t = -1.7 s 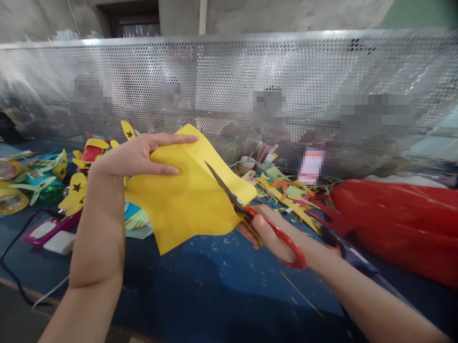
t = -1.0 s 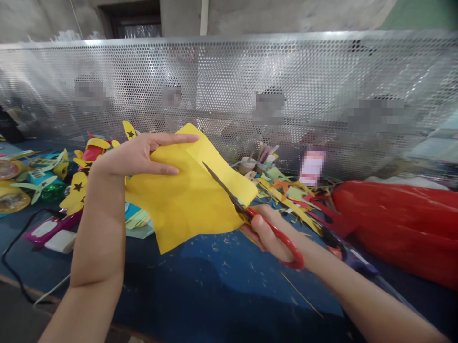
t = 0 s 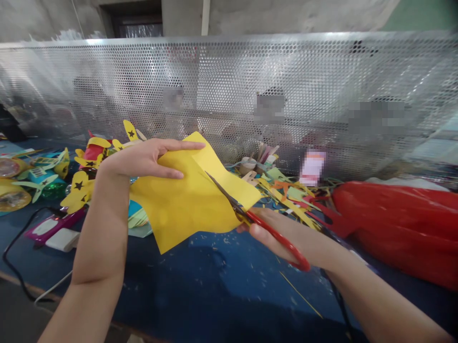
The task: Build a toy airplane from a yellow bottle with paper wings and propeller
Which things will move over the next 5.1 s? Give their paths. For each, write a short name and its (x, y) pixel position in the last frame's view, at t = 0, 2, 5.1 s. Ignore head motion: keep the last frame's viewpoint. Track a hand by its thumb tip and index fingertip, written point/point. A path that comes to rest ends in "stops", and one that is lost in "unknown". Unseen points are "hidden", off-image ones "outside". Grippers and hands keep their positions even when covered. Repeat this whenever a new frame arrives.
large yellow paper sheet: (190, 197) (199, 207) (203, 217)
left hand: (184, 177)/(201, 146) (194, 188)/(217, 148) (200, 189)/(224, 157)
right hand: (246, 229)/(243, 233) (243, 219)/(242, 238) unknown

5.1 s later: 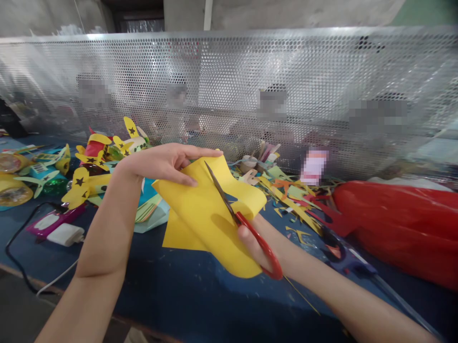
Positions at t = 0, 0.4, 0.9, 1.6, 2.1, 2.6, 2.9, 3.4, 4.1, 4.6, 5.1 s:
large yellow paper sheet: (203, 213) (205, 215) (205, 215) (205, 215) (204, 216) (203, 216) (202, 216) (195, 211) (146, 198) stops
yellow paper strip: hidden hidden hidden hidden hidden hidden hidden (205, 161) (147, 151) (211, 209) (216, 231)
red and yellow handled scissors: hidden (240, 217) (239, 218) (239, 218) (236, 218) (234, 214) (233, 213) (241, 208) (259, 202) (264, 205) (264, 205)
dark pen: hidden hidden hidden hidden hidden hidden hidden hidden hidden (245, 197) (235, 231)
left hand: (201, 185)/(225, 154) (206, 189)/(234, 157) (204, 192)/(233, 156) (203, 195)/(233, 157) (202, 191)/(226, 158) (202, 191)/(227, 154) (201, 190)/(226, 154) (187, 172)/(201, 149) (157, 130)/(144, 120) (232, 176)/(233, 162) (223, 199)/(218, 197)

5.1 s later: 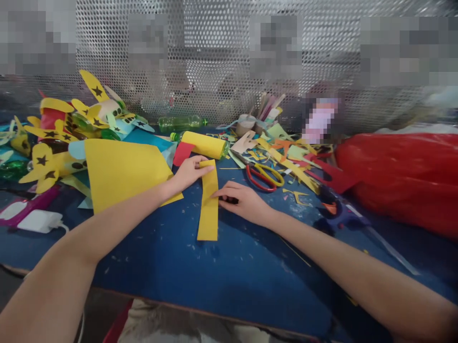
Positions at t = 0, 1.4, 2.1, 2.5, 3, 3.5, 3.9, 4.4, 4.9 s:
yellow paper strip: (209, 201) (222, 208) (223, 208) (224, 209) (225, 215) stops
white marker: hidden hidden (274, 142) (241, 166) (246, 181) (242, 176) (241, 183) stops
black marker cap: hidden hidden (252, 154) (231, 179) (223, 177) (219, 178) hidden hidden hidden
left hand: (214, 167)/(210, 165) (212, 174)/(215, 164) (214, 175)/(216, 166) (213, 176)/(216, 168) (221, 183)/(225, 176) (223, 181)/(220, 182) (225, 184)/(223, 183) (223, 186)/(222, 185) (224, 187)/(222, 188)
right hand: (219, 199)/(212, 199) (295, 169)/(282, 170) (289, 128)/(294, 132) (242, 165)/(245, 165) (235, 172)/(237, 177) (238, 169)/(242, 177) (227, 181)/(233, 183) (228, 181)/(236, 195) (229, 181)/(236, 196)

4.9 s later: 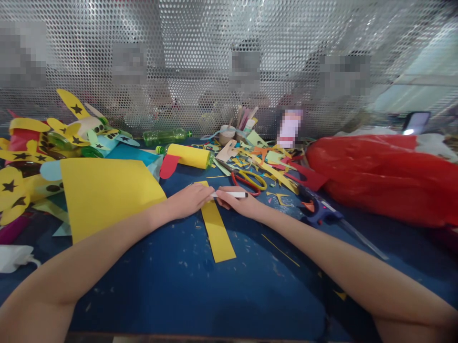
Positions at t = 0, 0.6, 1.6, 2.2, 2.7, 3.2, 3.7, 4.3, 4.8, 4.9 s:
yellow paper strip: (215, 224) (215, 223) (225, 237) (225, 237) (225, 237) (224, 237) (224, 237) (223, 243) (222, 243) (222, 235)
white marker: (230, 194) (232, 182) (226, 194) (224, 193) (229, 191) (233, 189) (234, 188) (234, 183) stops
left hand: (212, 197)/(210, 198) (205, 196)/(207, 196) (212, 228)/(221, 211) (214, 230)/(222, 210) (212, 228)/(222, 211) (211, 228)/(221, 210) (212, 227)/(221, 210) (216, 231)/(227, 222) (213, 225)/(225, 219) (211, 220)/(222, 217)
right hand: (215, 191)/(224, 205) (227, 177)/(227, 178) (220, 189)/(227, 191) (218, 189)/(225, 192) (223, 186)/(231, 189) (228, 185)/(235, 188) (229, 182)/(240, 187) (230, 171)/(234, 181) stops

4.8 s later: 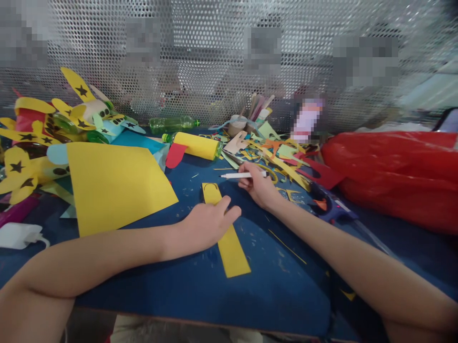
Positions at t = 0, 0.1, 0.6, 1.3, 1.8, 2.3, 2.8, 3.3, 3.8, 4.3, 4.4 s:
yellow paper strip: (227, 235) (228, 227) (219, 174) (213, 187) (217, 188) stops
white marker: (243, 175) (243, 175) (250, 170) (249, 167) (250, 168) (245, 177) (239, 178) (236, 184) (236, 183) (243, 180) (244, 179)
left hand: (219, 217)/(231, 212) (217, 211)/(229, 209) (213, 171)/(212, 172) (195, 193)/(205, 189) (213, 196)/(211, 191) (213, 202)/(217, 195) (215, 203)/(224, 196) (214, 206)/(224, 199) stops
right hand: (241, 161)/(243, 173) (242, 160)/(243, 173) (247, 156)/(242, 164) (239, 165)/(244, 163) (242, 163)/(245, 164) (241, 169)/(243, 174) (233, 171)/(239, 177) (229, 180)/(238, 183) (227, 178)/(237, 182) (236, 175)/(245, 179) (238, 175)/(246, 178)

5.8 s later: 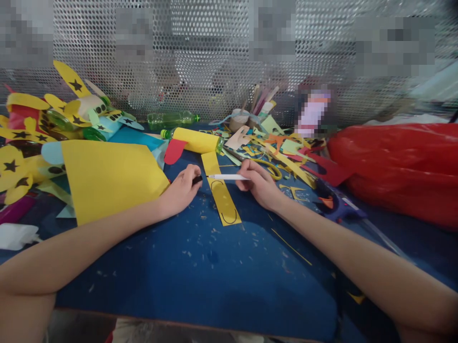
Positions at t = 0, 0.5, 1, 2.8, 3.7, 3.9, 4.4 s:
yellow paper strip: (220, 189) (220, 189) (220, 189) (222, 193) (205, 153) (206, 160) (207, 152)
red and yellow handled scissors: (265, 168) (265, 168) (265, 168) hidden (264, 155) (244, 165) (249, 162)
white marker: (230, 177) (227, 181) (224, 185) hidden hidden hidden hidden
black marker cap: (197, 179) (202, 185) (201, 189) hidden hidden hidden hidden
left hand: (198, 181)/(200, 177) (206, 187)/(206, 187) (207, 191)/(207, 192) (217, 209)/(220, 198) (210, 159)/(210, 158) (207, 152)/(208, 153) (208, 143)/(203, 126)
right hand: (239, 172)/(245, 176) (230, 175)/(235, 179) (229, 176)/(238, 183) unknown

